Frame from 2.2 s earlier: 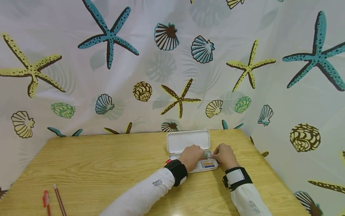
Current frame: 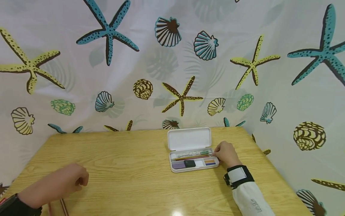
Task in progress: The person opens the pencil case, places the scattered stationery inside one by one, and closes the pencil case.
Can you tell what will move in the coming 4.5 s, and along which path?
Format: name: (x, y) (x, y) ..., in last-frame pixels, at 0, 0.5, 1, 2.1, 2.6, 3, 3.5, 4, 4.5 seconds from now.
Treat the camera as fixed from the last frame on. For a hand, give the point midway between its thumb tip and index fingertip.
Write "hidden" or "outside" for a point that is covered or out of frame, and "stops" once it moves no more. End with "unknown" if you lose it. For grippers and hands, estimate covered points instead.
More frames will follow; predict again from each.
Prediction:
red striped pencil: (64, 206) (64, 206) (63, 208) (98, 189) (127, 161) (153, 148) (183, 141) (196, 143) (203, 149)

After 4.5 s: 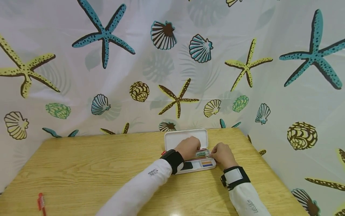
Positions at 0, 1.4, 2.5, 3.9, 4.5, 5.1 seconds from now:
red striped pencil: (199, 150) (188, 152) stops
red capped pen: (42, 205) (42, 205) (42, 205) (44, 214) (59, 212) (75, 194)
left hand: (197, 148) (188, 145) (120, 146) (56, 211) (65, 208) (79, 193)

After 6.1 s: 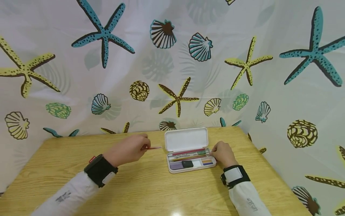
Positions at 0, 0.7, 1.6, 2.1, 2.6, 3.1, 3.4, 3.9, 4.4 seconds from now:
red capped pen: (150, 148) (186, 142) (196, 150) (197, 151) (188, 153) (188, 153) (188, 153) (188, 153) hidden
white hinged pencil case: (189, 151) (189, 151) (189, 151) (189, 151) (189, 151) (189, 151) (189, 151) (190, 152) (193, 158)
left hand: (150, 149) (185, 142) (192, 149) (194, 149) (191, 142) (179, 123) (175, 129) (178, 134) (183, 150)

